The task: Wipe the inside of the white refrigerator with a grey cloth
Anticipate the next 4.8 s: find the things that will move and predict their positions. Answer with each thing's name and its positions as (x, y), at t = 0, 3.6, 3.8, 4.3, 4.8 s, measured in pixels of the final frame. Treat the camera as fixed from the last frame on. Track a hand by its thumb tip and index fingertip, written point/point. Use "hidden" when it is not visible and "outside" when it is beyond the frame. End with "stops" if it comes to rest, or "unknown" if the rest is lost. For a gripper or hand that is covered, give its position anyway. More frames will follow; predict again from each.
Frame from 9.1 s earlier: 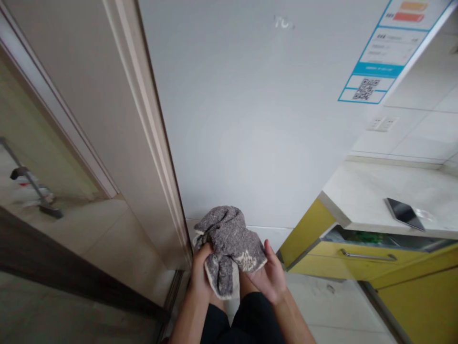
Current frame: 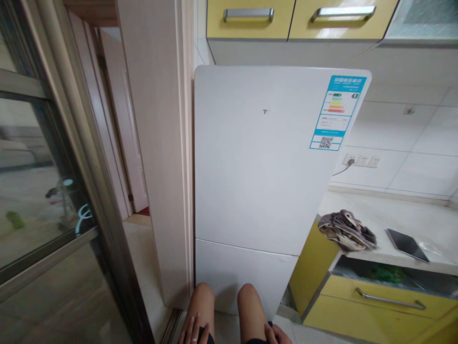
grey cloth: (347, 231) (264, 279) (235, 304) (220, 323) (197, 340)

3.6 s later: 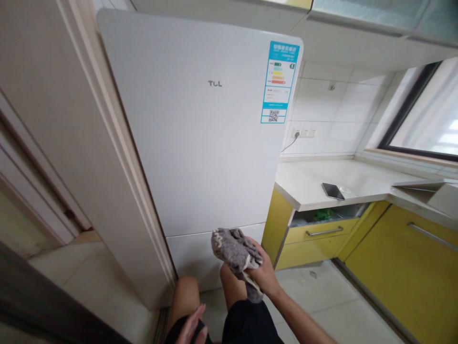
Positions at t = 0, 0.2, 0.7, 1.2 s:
grey cloth: (236, 254) (210, 288) (197, 313) (181, 335)
right hand: (240, 265)/(242, 239) (220, 300)/(216, 263) outside/(195, 287) (186, 292)/(179, 267)

